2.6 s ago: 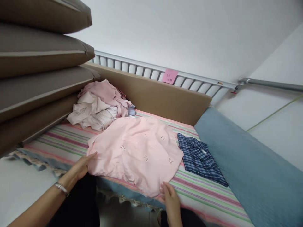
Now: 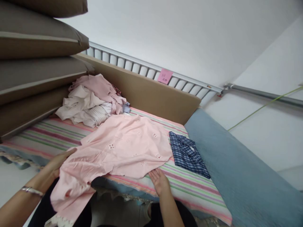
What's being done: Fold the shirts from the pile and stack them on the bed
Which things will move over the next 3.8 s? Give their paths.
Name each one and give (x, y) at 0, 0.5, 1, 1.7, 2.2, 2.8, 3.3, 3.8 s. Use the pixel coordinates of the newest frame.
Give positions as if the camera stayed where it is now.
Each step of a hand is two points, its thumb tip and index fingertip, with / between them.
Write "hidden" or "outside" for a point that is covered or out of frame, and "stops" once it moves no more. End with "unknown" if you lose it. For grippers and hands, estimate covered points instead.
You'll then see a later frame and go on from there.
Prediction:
pink embroidered button-up blouse: (125, 148) (127, 149) (130, 153) (135, 159) (136, 156) (136, 156) (134, 155) (147, 155)
left hand: (80, 152)/(84, 152) (80, 155)/(81, 152) (79, 153)/(79, 154) (76, 162)/(77, 162) (81, 146)/(79, 145) (76, 142)/(73, 142) (90, 142)/(89, 143) (128, 180)/(131, 175)
right hand: (159, 166)/(158, 168) (173, 161)/(174, 156) (179, 183)/(181, 180) (184, 194)/(183, 194) unknown

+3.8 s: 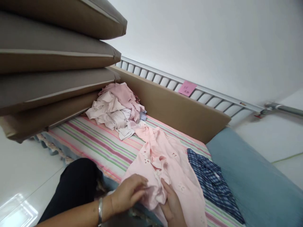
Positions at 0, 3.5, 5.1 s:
pink embroidered button-up blouse: (166, 170) (145, 162) (148, 178)
left hand: (144, 193)/(147, 188) (110, 153)/(108, 153) (89, 161)/(89, 160)
right hand: (160, 178)/(156, 177) (192, 217)/(191, 222) unknown

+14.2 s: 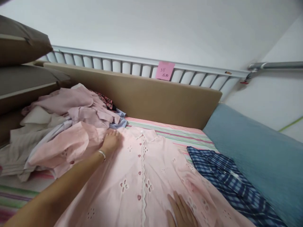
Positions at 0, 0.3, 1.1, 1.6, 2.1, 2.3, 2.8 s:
pink embroidered button-up blouse: (140, 178) (139, 179) (141, 187) stops
left hand: (123, 142)/(125, 138) (129, 142)/(129, 135) (134, 151)/(134, 142) (130, 143)/(130, 136) (127, 150)/(127, 142) (119, 206)/(126, 184) outside
right hand: (168, 210)/(169, 195) (169, 211)/(168, 195) (157, 151)/(161, 146) (156, 147)/(161, 142) (156, 152)/(160, 146) (150, 193)/(151, 178) outside

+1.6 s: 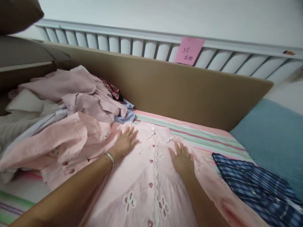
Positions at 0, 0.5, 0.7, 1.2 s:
left hand: (138, 141)/(138, 132) (134, 151)/(135, 139) outside/(132, 200) unknown
right hand: (171, 149)/(176, 143) (171, 156)/(176, 149) (166, 218)/(165, 193) unknown

